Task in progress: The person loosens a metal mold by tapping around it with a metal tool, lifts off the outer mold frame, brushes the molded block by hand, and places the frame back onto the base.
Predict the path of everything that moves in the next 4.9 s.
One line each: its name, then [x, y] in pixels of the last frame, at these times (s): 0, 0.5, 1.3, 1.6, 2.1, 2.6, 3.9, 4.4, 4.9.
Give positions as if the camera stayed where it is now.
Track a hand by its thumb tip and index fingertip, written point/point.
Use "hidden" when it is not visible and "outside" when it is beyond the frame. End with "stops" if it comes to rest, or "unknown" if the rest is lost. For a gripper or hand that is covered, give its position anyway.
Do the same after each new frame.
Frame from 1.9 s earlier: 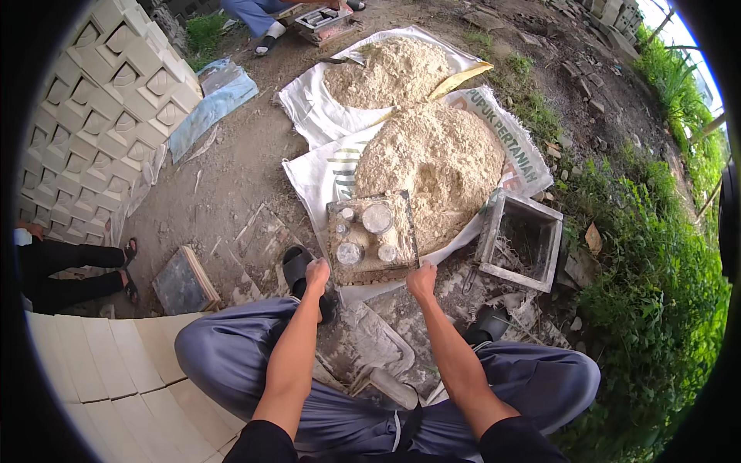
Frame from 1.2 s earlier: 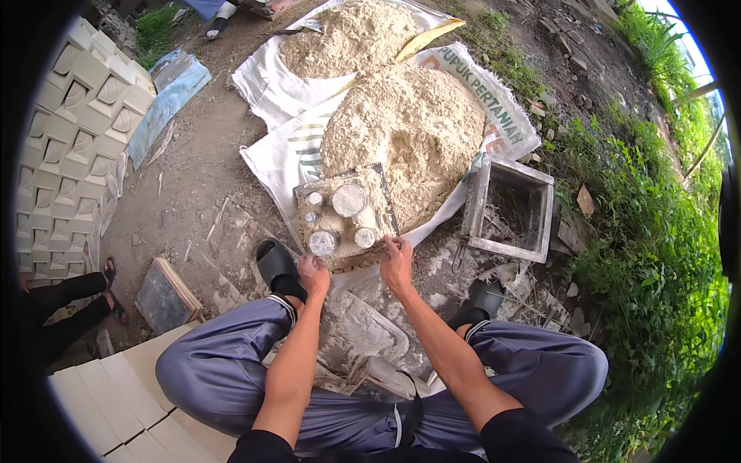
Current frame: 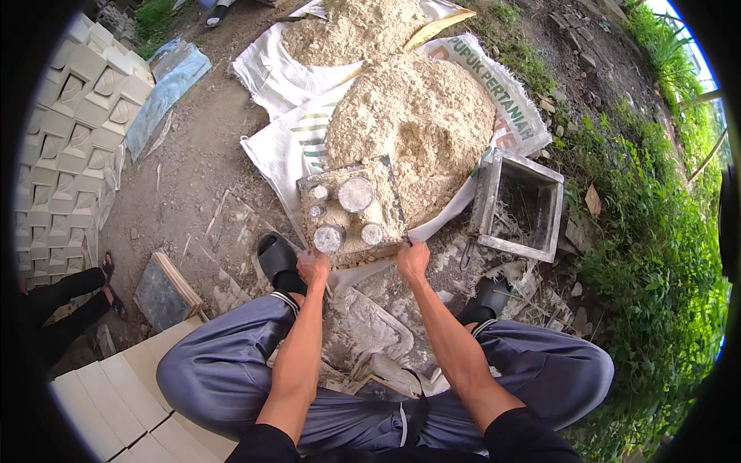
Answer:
square metal outer mold frame: [521, 207] [521, 207] [522, 210] [533, 197] [498, 148] [493, 141] [495, 142] [422, 179] [329, 224]
left hand: [314, 247]/[312, 253] [320, 250]/[316, 249] [481, 228]/[458, 211] [507, 224]/[498, 194] [489, 118]/[466, 113] [487, 91]/[468, 82] [509, 137]/[475, 82] [365, 227]/[345, 192] [291, 274]/[289, 260]
right hand: [404, 247]/[412, 242] [419, 234]/[420, 226] [537, 242]/[540, 248] [543, 225]/[547, 233] [527, 180]/[524, 169] [496, 159]/[498, 150] [474, 179]/[475, 183] [487, 208]/[496, 188] [397, 233]/[407, 211]

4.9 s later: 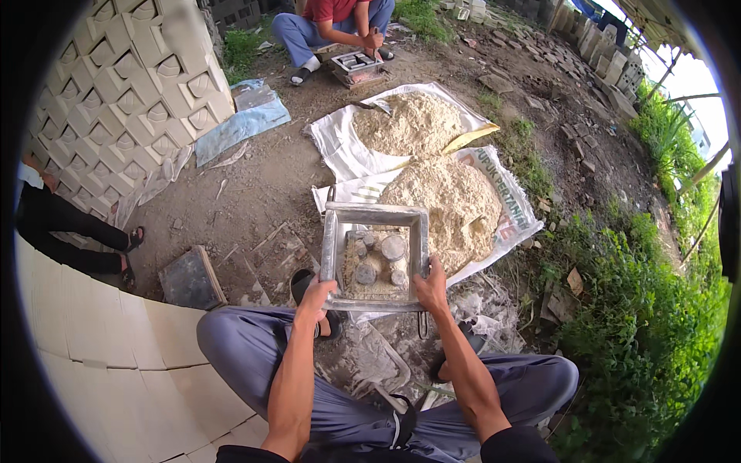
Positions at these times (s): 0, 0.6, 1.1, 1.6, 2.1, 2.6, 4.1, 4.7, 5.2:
square metal outer mold frame: [375, 257] [508, 272] stops
left hand: [337, 286]/[337, 278] [476, 282]/[477, 270] [424, 305]/[421, 300] [365, 302]/[347, 295] [401, 299]/[382, 303] [411, 291]/[408, 298] [350, 301]/[343, 299] [345, 244]/[348, 251] [351, 229]/[347, 229]
right hand: [418, 274]/[428, 262] [529, 289]/[535, 293] [470, 267]/[473, 254] [406, 319]/[415, 308] [416, 310]/[418, 307] [419, 303]/[417, 302] [410, 288]/[410, 293] [425, 220]/[421, 228] [374, 235]/[357, 237]

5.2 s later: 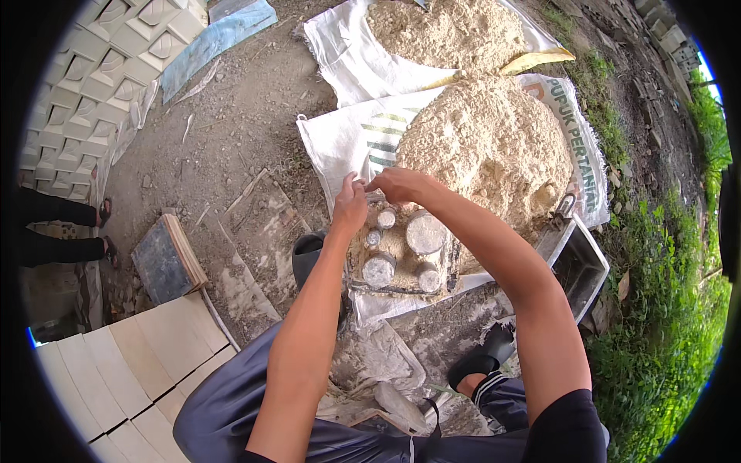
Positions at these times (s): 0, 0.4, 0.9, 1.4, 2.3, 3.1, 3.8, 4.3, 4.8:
square mold base with round pegs: [403, 247] [403, 247] [403, 247] [403, 247] [403, 247] [399, 241] [400, 238] [401, 237] [403, 216]
left hand: [356, 182]/[351, 178] [369, 181]/[365, 178] [374, 166]/[373, 161] [377, 179]/[377, 176] [357, 187]/[355, 177] [349, 240]/[349, 233] [349, 254]/[356, 225] [352, 223]/[352, 225] [348, 225]/[356, 228]
right hand: [392, 191]/[366, 191] [453, 195]/[431, 197] [404, 195]/[383, 193] [467, 203]/[447, 192] [455, 216]/[454, 190] [462, 272]/[463, 248] [457, 249]/[453, 222] [454, 245]/[456, 242] [461, 205]/[460, 200]

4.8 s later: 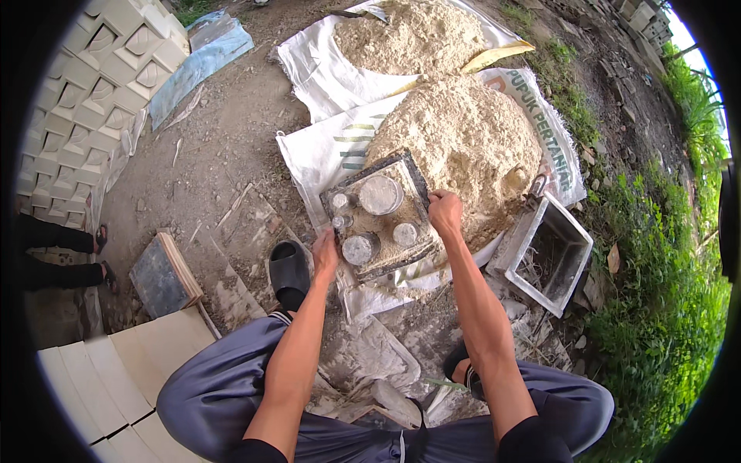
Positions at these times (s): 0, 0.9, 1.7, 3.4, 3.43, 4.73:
left hand: [327, 230]/[336, 234] [379, 296]/[374, 276] [359, 282]/[353, 267] [339, 274]/[340, 259] [337, 277]/[338, 265] [514, 242]/[503, 230]
right hand: [432, 200]/[431, 196] [450, 258]/[445, 243] [455, 251]/[450, 229] [451, 197]/[438, 175] [452, 203]/[441, 182] [551, 279]/[567, 269]

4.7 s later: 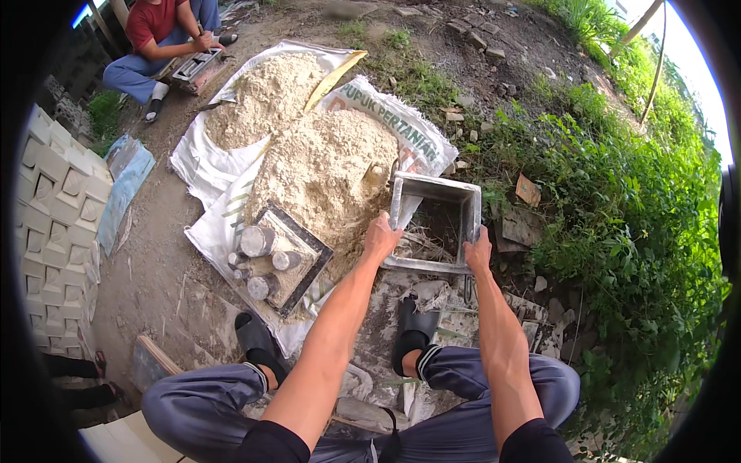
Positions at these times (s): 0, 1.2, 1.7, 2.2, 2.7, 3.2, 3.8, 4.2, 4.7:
square metal outer mold frame: [433, 223] [245, 265] [258, 262] stops
left hand: [400, 229]/[388, 224] [223, 289]/[232, 299] [238, 287]/[246, 296] [240, 285]/[249, 294] [240, 285]/[247, 294] [235, 281]/[247, 285] stops
right hand: [467, 243]/[480, 225] [290, 232]/[283, 211] [300, 231]/[293, 214] [301, 233]/[295, 213] [302, 234]/[297, 214] [289, 222]/[298, 221] [293, 219]/[301, 221] [285, 222]/[302, 217] [279, 221]/[301, 220]

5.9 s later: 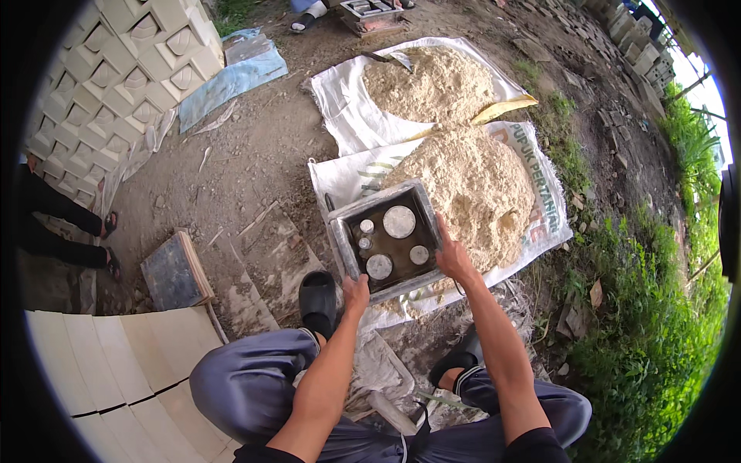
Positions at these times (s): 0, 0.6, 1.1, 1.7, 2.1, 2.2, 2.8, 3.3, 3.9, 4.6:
square mold base with round pegs: [391, 244] [391, 244] [385, 244] [386, 256] [390, 252] [384, 254] [426, 273] [542, 343] [532, 375] [529, 368]
square metal outer mold frame: [389, 241] [391, 243] [385, 241] [386, 253] [391, 249] [384, 251] [421, 267] [538, 338] [527, 372] [525, 361]
left hand: [364, 273]/[355, 276] [339, 244]/[340, 245] [342, 257]/[344, 258] [339, 260]/[358, 262] [330, 253]/[353, 256] [326, 253]/[352, 256] [375, 256]/[383, 254] [524, 309]/[517, 307] [529, 348]/[516, 351] [528, 340]/[507, 334]
right hand: [438, 252]/[442, 214] [422, 237]/[431, 221] [431, 208]/[423, 220] [442, 232]/[435, 236] [435, 243]/[435, 237] [428, 249]/[435, 236] [463, 278]/[454, 267] [560, 364]/[548, 351] [531, 400]/[526, 392] [535, 390]/[528, 382]

